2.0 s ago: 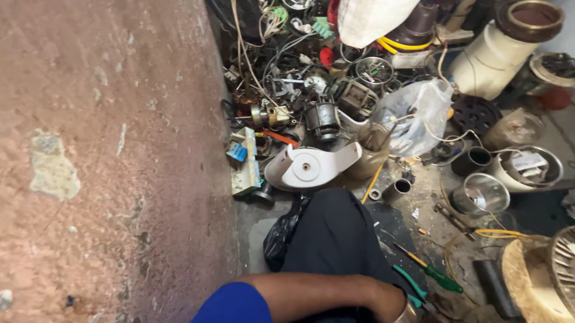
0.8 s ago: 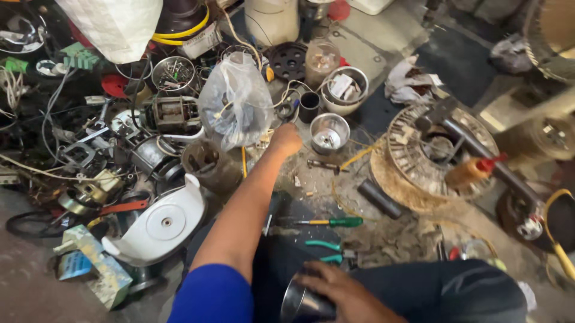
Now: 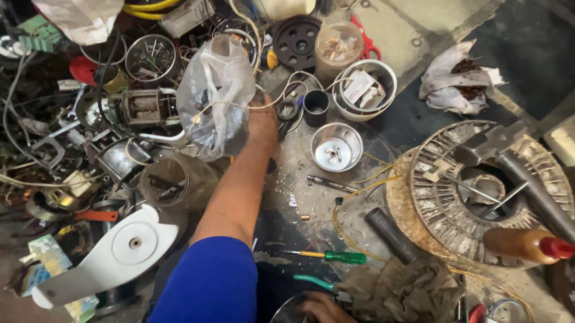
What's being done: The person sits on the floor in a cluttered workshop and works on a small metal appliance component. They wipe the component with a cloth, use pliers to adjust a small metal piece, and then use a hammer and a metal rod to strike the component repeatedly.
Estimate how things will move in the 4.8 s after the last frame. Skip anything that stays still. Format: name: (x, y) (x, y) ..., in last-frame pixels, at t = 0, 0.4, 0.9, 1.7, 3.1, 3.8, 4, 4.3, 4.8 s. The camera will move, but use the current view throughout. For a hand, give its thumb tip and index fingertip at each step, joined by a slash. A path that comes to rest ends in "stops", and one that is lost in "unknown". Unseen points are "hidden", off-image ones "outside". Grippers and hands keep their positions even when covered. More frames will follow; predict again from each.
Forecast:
steel mixer jar with cream base: (293, 312) (289, 308) (290, 304) (292, 300) hidden (322, 249) (326, 240) (335, 270) (335, 270)
long flat metal file: hidden (293, 86) (293, 86) (288, 91) (265, 103) (316, 65) (340, 47) (347, 50) (358, 24)
thin white cord: (274, 102) (274, 102) (274, 102) (274, 102) (274, 102) (297, 48) (299, 79) (306, 74) (332, 61)
left hand: (270, 120)/(267, 97) (276, 121)/(262, 100) (272, 104)/(271, 95) (267, 117)/(263, 111) (312, 70)/(302, 62) (330, 20)/(320, 12) (352, 59)/(338, 41) (357, 66)/(349, 31) (348, 43)/(348, 24)
right hand: (312, 314)/(300, 303) (312, 310)/(301, 300) (310, 309)/(300, 300) (311, 300)/(300, 294) (321, 306)/(319, 290) (325, 276)/(337, 262) (328, 266)/(338, 247) (363, 199)/(373, 171) (383, 38)/(380, 43)

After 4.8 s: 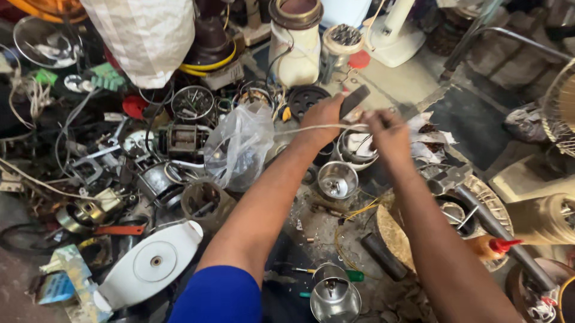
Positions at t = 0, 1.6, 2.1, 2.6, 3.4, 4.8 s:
steel mixer jar with cream base: (334, 294) (334, 294) (334, 294) (337, 279) outside outside
long flat metal file: (349, 103) outside hidden hidden hidden hidden
thin white cord: (328, 127) (295, 120) (291, 146) stops
left hand: (342, 115)/(342, 103) (276, 111)/(282, 103) (272, 243)/(279, 231) (312, 262)/(311, 248) (332, 257)/(337, 262) outside
right hand: (367, 114)/(365, 117) outside unknown

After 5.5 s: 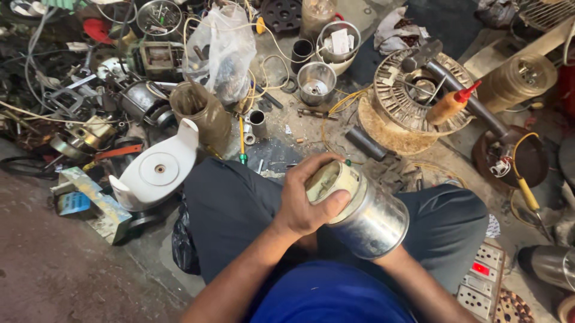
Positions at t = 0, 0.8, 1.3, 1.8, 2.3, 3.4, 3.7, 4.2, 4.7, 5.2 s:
steel mixer jar with cream base: (359, 209) (360, 212) (344, 201) (335, 199) (349, 203) (467, 216) (566, 266) (419, 204) (349, 212) (353, 210)
brown cloth rag: (391, 172) (391, 172) (391, 172) (391, 172) (391, 172) (392, 177) (393, 186) (390, 207) (311, 243) (312, 190)
left hand: (344, 197)/(341, 163) (342, 207)/(347, 164) (324, 191)/(310, 156) (315, 177)/(294, 152) (343, 197)/(336, 152) (353, 185)/(371, 165) (374, 183)/(382, 180) (350, 197)/(336, 158) (329, 208)/(340, 203) (337, 211)/(352, 200)
right hand: (348, 242)/(339, 210) (345, 222)/(326, 213) (331, 211)/(322, 195) (329, 201)/(316, 189) (343, 188)/(326, 179) (498, 221)/(473, 211) (545, 258)/(498, 241) (407, 211)/(423, 190) (400, 206)/(375, 183) (391, 186)/(358, 190)

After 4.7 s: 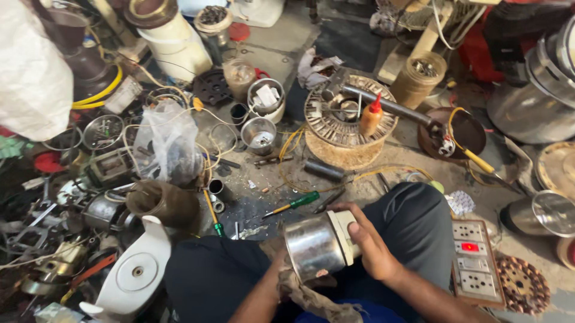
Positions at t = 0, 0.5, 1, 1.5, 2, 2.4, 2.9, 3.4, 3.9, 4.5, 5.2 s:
steel mixer jar with cream base: (322, 244) (326, 240) (331, 232) (306, 234) (277, 232) (293, 236) (318, 270) (317, 269) (293, 244) (304, 253) (308, 232)
brown cloth rag: (301, 289) (282, 236) (289, 241) (296, 281) (239, 294) (276, 301) (267, 268) (270, 279) (261, 277) (267, 238) (287, 283)
left hand: (309, 245)/(320, 236) (310, 248)/(319, 232) (322, 248)/(329, 231) (295, 236)/(305, 224) (269, 240)/(280, 224) (284, 245)/(293, 232) (304, 275)/(312, 255) (298, 260)/(310, 252) (278, 244)/(288, 233) (284, 247)/(298, 243) (281, 232)/(293, 223)
right hand: (355, 225)/(331, 209) (349, 205)/(324, 219) (349, 203)/(330, 208) (334, 224)/(325, 193) (320, 260)/(281, 223) (345, 245)/(341, 221) (353, 287)/(342, 281) (353, 285)/(341, 280) (324, 239)/(300, 225) (314, 293)/(302, 232) (348, 226)/(329, 201)

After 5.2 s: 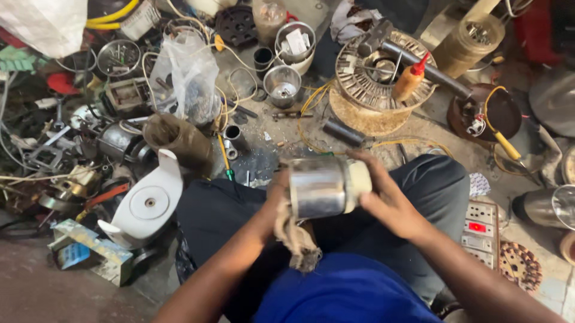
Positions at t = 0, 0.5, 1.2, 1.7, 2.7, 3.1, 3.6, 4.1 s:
steel mixer jar with cream base: (327, 187) (424, 159) (403, 148) (440, 127) stops
brown cloth rag: (295, 233) (339, 233) (336, 229) stops
left hand: (302, 182)/(313, 175) (352, 231)/(364, 207) (364, 191)/(365, 169) (281, 155)/(281, 147) (288, 96)/(291, 97) (260, 78)/(260, 79) (274, 98)/(278, 93) (326, 171)/(320, 168)
right hand: (373, 184)/(353, 158) (424, 137)/(394, 132) (424, 145)/(428, 143) (451, 142)/(447, 137) (470, 140)/(469, 140) (464, 152)/(469, 145) (477, 142)/(465, 145) (344, 174)/(332, 173)

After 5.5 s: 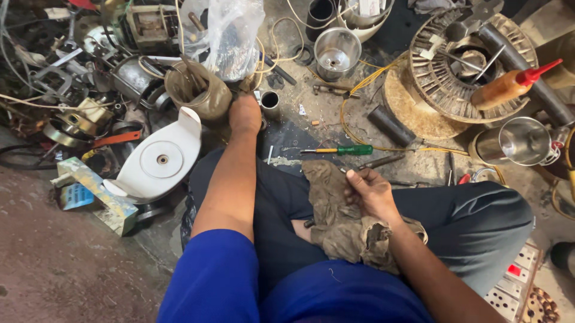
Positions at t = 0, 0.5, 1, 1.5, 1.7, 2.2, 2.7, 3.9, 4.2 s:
small metal shaft: (344, 171) (365, 160) (371, 155) (361, 172) (358, 176) (349, 180) (306, 183) hidden hidden
steel mixer blade: hidden (248, 99) (333, 148) (343, 163) (350, 173) (347, 181) (316, 179) (276, 50) (295, 59)
left hand: (252, 100)/(254, 102) (252, 98)/(248, 97) (324, 150)/(330, 144) (341, 166)/(347, 155) (343, 169)/(350, 168) (338, 176)/(339, 176) (311, 187)/(316, 173) (278, 57)/(274, 46) (293, 64)/(289, 54)
right hand: (352, 174)/(354, 178) (378, 159)/(371, 154) (379, 159)/(375, 145) (369, 182)/(372, 174) (370, 182)/(370, 174) (359, 183)/(350, 179) (326, 186)/(318, 183) (329, 129)/(332, 119) (323, 105)/(334, 103)

